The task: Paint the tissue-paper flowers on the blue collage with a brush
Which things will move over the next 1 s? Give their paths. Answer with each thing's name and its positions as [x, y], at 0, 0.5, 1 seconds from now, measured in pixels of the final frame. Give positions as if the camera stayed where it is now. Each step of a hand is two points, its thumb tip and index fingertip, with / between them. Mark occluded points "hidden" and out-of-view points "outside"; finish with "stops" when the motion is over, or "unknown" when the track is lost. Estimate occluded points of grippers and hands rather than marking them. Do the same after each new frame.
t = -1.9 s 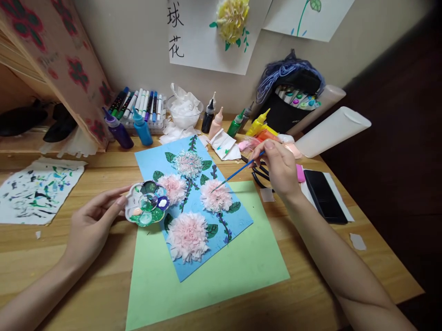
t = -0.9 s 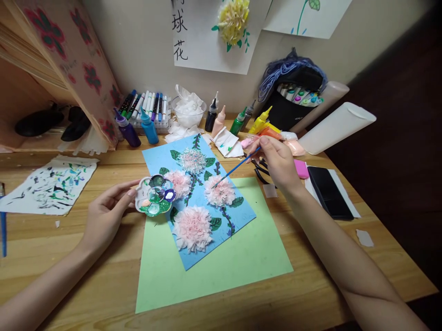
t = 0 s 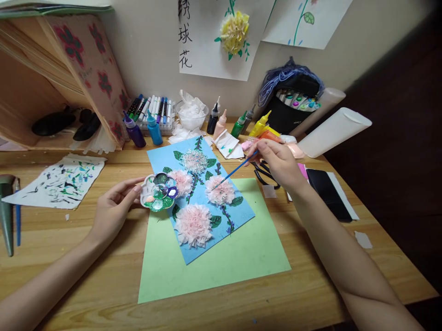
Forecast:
thin blue paintbrush: [239, 167] [240, 168] [248, 164]

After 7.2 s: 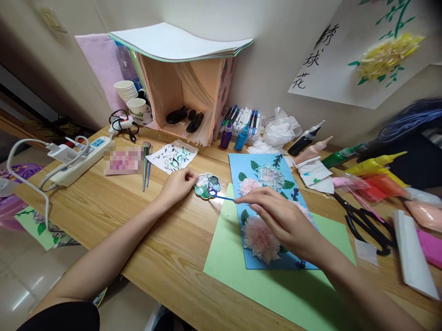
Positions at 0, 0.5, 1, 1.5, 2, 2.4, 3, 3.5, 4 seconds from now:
thin blue paintbrush: [233, 200] [277, 184] [380, 210] [347, 201] [343, 201] [349, 202] [351, 206] [315, 221] [396, 212]
flower-shaped paint palette: [207, 186] [204, 186] [218, 182] [237, 198] [236, 199] [236, 199] [239, 200] [244, 200] [240, 198]
left hand: [198, 176]/[195, 181] [195, 179]/[192, 185] [210, 180]/[206, 181] [231, 192]/[222, 196] [228, 192]/[222, 196] [229, 191]/[223, 196] [232, 193]/[225, 197] stops
right hand: [254, 206]/[237, 202] [313, 195]/[289, 186] outside/[404, 205] [404, 190]/[366, 194] [398, 190]/[364, 196] [412, 190]/[376, 197] [418, 210]/[379, 206] [360, 231]/[332, 223] outside/[429, 212]

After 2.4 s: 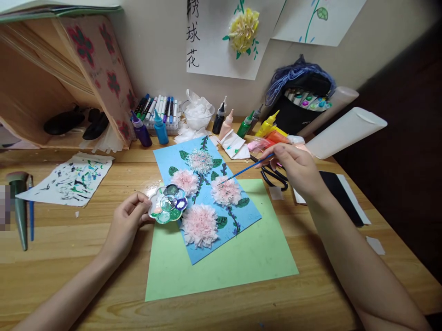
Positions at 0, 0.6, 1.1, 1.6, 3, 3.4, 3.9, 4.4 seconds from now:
thin blue paintbrush: [249, 167] [244, 173] [221, 199] [268, 166] [260, 176] [257, 176] [257, 176] [216, 206]
right hand: [275, 144]/[262, 157] [276, 161]/[258, 166] [249, 194]/[231, 197] [303, 150]/[281, 159] [285, 169]/[267, 174] [282, 170]/[264, 174] [288, 171]/[269, 174] [249, 209]/[228, 207]

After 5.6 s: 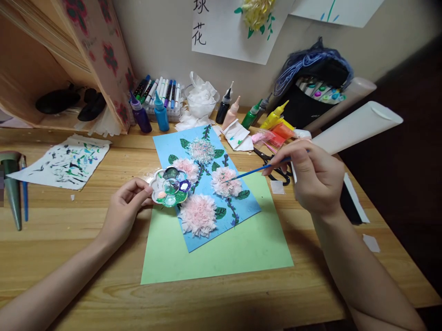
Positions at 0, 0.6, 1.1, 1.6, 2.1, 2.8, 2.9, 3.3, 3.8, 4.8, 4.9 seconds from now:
thin blue paintbrush: [259, 170] [263, 171] [265, 168] [265, 167] [235, 185] [257, 177] [267, 172] [261, 173] [260, 172] [220, 195] [220, 197]
right hand: [293, 151]/[271, 162] [292, 153]/[271, 165] [295, 151]/[273, 162] [298, 151]/[276, 162] [287, 179]/[262, 179] [312, 165]/[280, 172] [317, 156]/[284, 167] [290, 158]/[269, 170] [292, 157]/[269, 167] [257, 196]/[234, 196] [258, 193]/[235, 195]

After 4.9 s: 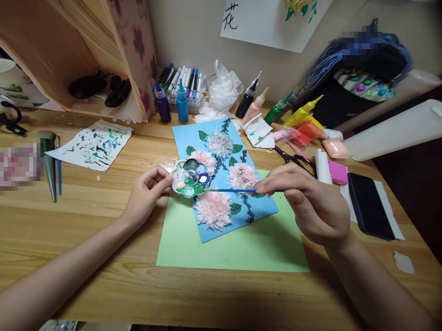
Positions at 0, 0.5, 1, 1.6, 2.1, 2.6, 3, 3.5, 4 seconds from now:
thin blue paintbrush: [244, 190] [289, 173] [288, 174] [285, 172] [287, 174] [286, 176] [290, 175] [246, 191] [287, 167]
right hand: [289, 191]/[263, 190] [343, 159]/[310, 170] [327, 164]/[303, 173] [314, 167]/[295, 174] [317, 168]/[296, 175] [312, 171]/[290, 176] [328, 171]/[297, 174] [289, 199]/[262, 194] [342, 153]/[307, 163]

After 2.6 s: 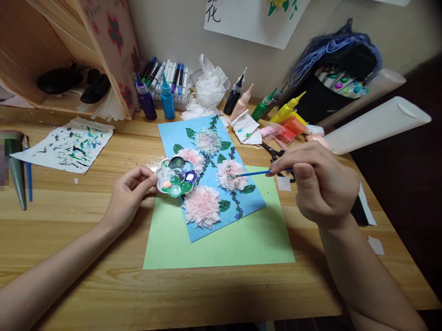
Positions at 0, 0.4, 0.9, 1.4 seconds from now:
thin blue paintbrush: [268, 172] [271, 171] [230, 189] [269, 163]
right hand: [292, 167]/[272, 172] [305, 165]/[277, 170] [270, 194]/[245, 191] [318, 148]/[288, 158]

